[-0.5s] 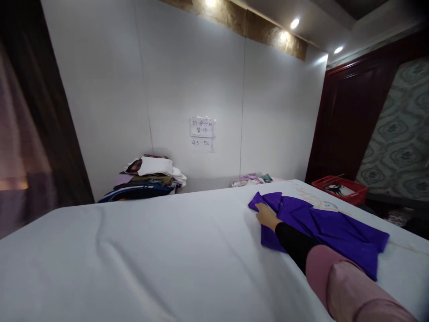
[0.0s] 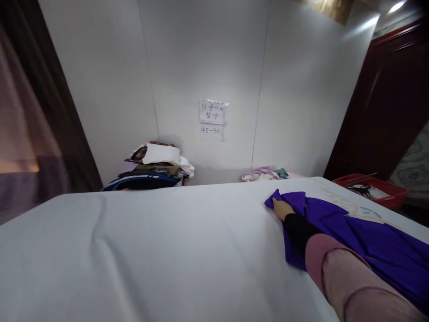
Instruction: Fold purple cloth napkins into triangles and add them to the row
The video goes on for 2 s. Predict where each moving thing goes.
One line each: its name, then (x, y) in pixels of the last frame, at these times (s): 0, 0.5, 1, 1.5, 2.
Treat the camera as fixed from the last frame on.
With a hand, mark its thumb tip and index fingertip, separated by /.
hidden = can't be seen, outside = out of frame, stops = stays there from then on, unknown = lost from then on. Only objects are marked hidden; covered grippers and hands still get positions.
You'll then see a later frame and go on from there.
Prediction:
folded purple cloth napkin: (274, 200) (217, 296) outside outside outside
right hand: (270, 208)/(271, 203) (237, 304)/(212, 290) outside outside outside

